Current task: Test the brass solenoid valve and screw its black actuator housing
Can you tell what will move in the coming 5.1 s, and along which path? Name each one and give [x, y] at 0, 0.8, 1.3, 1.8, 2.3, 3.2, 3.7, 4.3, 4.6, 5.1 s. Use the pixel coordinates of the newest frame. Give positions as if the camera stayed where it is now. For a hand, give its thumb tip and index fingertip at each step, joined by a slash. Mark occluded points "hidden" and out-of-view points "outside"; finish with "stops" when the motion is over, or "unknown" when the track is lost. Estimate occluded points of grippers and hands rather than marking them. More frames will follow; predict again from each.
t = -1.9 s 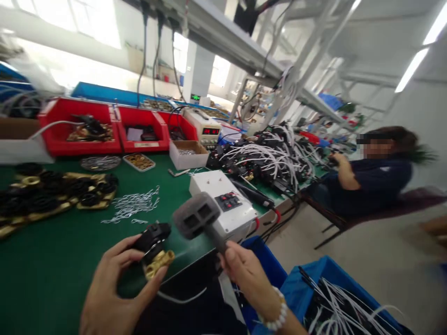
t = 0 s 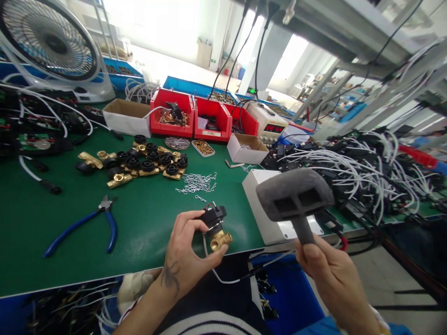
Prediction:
black rubber mallet: [300, 218] [241, 231] [282, 217] [311, 207] [278, 228] [244, 233] [283, 220] [248, 229] [240, 230] [295, 223]
brass valve with black actuator housing: [217, 227] [212, 231] [215, 227] [214, 226] [215, 227] [209, 227] [214, 226] [208, 228] [206, 227] [214, 224]
right hand: [292, 241]/[290, 261] [267, 248]/[278, 266] [284, 240]/[287, 260] [288, 245]/[281, 254] [283, 243]/[285, 265] [264, 247]/[276, 264] [277, 237]/[282, 257] [260, 244]/[275, 261] [255, 244]/[272, 262] [272, 237]/[280, 257]

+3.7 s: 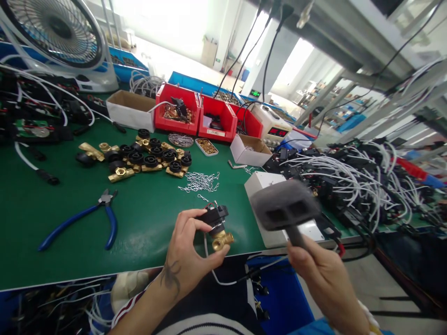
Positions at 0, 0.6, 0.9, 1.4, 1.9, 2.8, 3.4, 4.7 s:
black rubber mallet: [291, 224] [253, 232] [245, 232] [303, 229] [239, 233] [273, 226] [275, 220] [250, 194]
brass valve with black actuator housing: [218, 226] [212, 228] [210, 228] [218, 224] [207, 216] [218, 224] [217, 224] [249, 240]
left hand: [220, 239]/[209, 230] [219, 238]/[208, 230] [219, 238]/[208, 231] [219, 238]/[208, 230] [220, 237]/[204, 223] [220, 238]/[204, 224] [220, 237]/[204, 223] [253, 259]/[245, 239]
right hand: [285, 242]/[286, 262] [266, 248]/[279, 265] [260, 247]/[276, 265] [280, 241]/[285, 262] [256, 250]/[271, 264] [268, 240]/[277, 259] [271, 240]/[278, 258] [262, 240]/[245, 205]

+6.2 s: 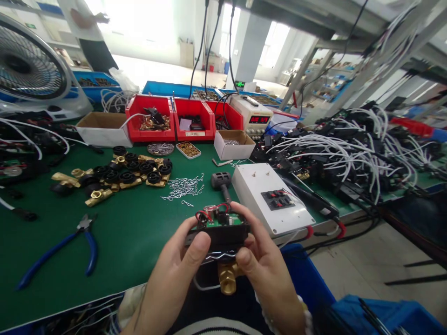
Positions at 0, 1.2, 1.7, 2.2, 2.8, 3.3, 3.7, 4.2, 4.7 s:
brass valve with black actuator housing: [222, 244] [210, 245] [202, 236] [210, 235] [208, 239] [208, 237] [207, 236] [208, 234] [173, 251]
left hand: [208, 225]/[212, 212] [185, 221]/[201, 216] [181, 214]/[199, 214] [189, 213]/[207, 216] [187, 218]/[208, 223] [189, 219]/[208, 219] [187, 219]/[204, 217] [187, 218]/[203, 216] [189, 226]/[206, 226]
right hand: [241, 249]/[232, 204] [245, 162]/[257, 175] [248, 170]/[257, 176] [248, 171]/[252, 172] [247, 171]/[252, 173] [247, 170]/[252, 172] [247, 171]/[252, 173] [248, 171]/[252, 173] [245, 172]/[251, 173]

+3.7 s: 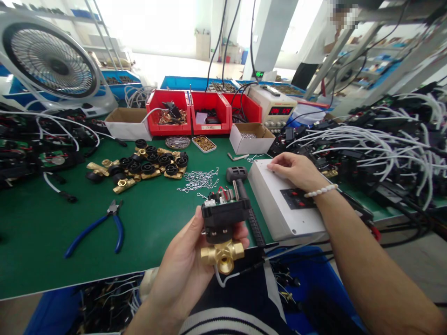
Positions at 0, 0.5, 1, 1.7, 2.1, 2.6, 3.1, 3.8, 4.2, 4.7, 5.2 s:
brass valve with black actuator housing: [224, 229] [225, 227] [193, 239] [197, 250] [196, 261] [198, 251] [204, 244] [201, 242] [173, 237] [184, 246] [212, 239]
left hand: [204, 210]/[221, 209] [205, 209]/[220, 208] [208, 217]/[225, 218] [214, 219]/[238, 215] [211, 212]/[246, 216] [210, 220]/[239, 215] [213, 220]/[238, 214] [205, 223]/[219, 216] [178, 209]/[201, 210] [172, 209]/[208, 204] [192, 227]/[198, 196]
right hand: [266, 166]/[271, 168] [267, 166]/[271, 169] [263, 167]/[269, 169] [263, 163]/[270, 167] [262, 164]/[270, 167] [262, 162]/[273, 169] [260, 164]/[273, 170] [268, 152]/[275, 161] [255, 185]/[258, 185] [180, 292]/[202, 249] [238, 267]/[229, 254]

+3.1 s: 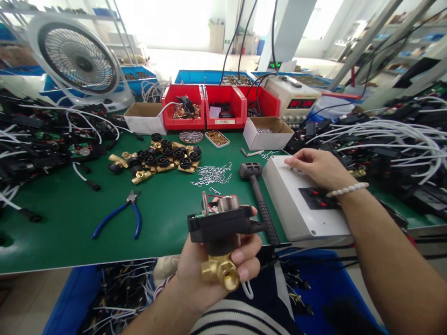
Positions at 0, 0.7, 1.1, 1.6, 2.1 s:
brass valve with black actuator housing: [221, 237] [217, 236] [191, 228] [201, 238] [230, 233]
left hand: [231, 214]/[257, 210] [221, 217]/[236, 211] [196, 201]/[218, 203] [190, 201]/[224, 198] [213, 219]/[214, 190]
right hand: [277, 160]/[290, 167] [286, 148]/[293, 157] [277, 181]/[279, 181] [197, 282]/[219, 242] [255, 264]/[248, 250]

